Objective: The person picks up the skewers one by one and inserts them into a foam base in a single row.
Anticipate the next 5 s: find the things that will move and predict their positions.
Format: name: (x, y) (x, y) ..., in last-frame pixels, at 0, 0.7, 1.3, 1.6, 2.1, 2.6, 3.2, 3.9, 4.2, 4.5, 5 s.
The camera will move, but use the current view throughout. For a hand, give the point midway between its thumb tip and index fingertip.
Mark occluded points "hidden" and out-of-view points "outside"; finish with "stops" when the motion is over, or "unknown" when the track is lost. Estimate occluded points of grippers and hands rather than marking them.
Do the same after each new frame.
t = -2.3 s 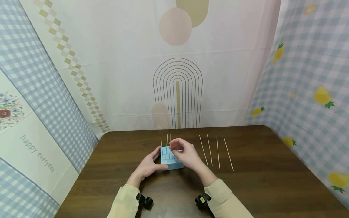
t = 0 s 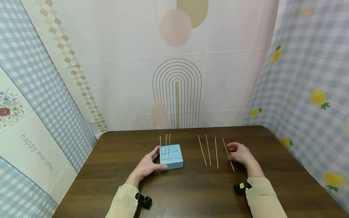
wooden skewer: (228, 155) (231, 156) (231, 155) (232, 155) (224, 145) (208, 143) (192, 140) (176, 140) (175, 140) (175, 143) (173, 143)
right hand: (229, 152) (231, 152) (233, 152) (234, 152) (223, 141) (208, 138) (191, 140) (176, 140) (174, 142) (174, 145) (174, 145)

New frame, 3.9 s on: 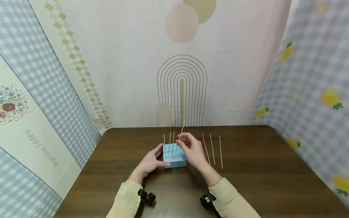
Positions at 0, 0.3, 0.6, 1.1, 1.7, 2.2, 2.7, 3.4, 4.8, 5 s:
right hand: (179, 139) (178, 140) (177, 144) (177, 144) (178, 144) (177, 145) (175, 146) (175, 148) stops

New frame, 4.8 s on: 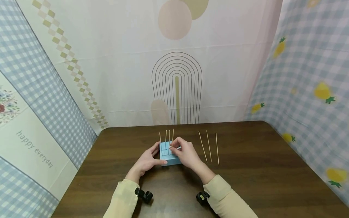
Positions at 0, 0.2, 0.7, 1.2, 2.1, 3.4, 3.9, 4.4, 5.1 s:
right hand: (172, 147) (172, 147) (172, 148) (172, 148) (172, 148) (206, 138) (221, 142) (218, 146) (218, 142)

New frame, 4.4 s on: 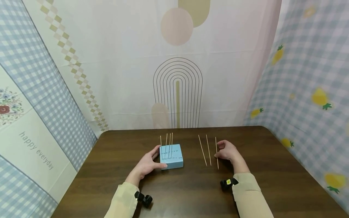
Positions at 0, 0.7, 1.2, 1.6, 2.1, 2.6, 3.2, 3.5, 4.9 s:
wooden skewer: (217, 153) (216, 149) (194, 136) (185, 136) (180, 140) (180, 141) (178, 143) (176, 144) (174, 146)
right hand: (218, 150) (217, 146) (194, 132) (182, 137) (178, 140) (178, 140) (176, 144) (176, 146) (174, 149)

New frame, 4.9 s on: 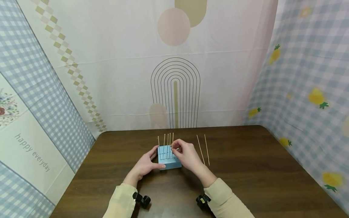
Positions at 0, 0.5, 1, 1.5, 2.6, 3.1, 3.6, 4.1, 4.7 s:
right hand: (173, 149) (173, 149) (173, 149) (182, 143) (208, 149) (208, 150) (208, 150) (209, 150) (211, 147)

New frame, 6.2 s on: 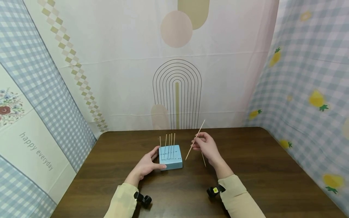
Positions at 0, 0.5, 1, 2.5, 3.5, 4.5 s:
wooden skewer: (195, 140) (186, 139) (181, 144) (179, 143) (177, 145) (177, 146)
right hand: (196, 138) (186, 139) (181, 144) (178, 146) (177, 149) (176, 150)

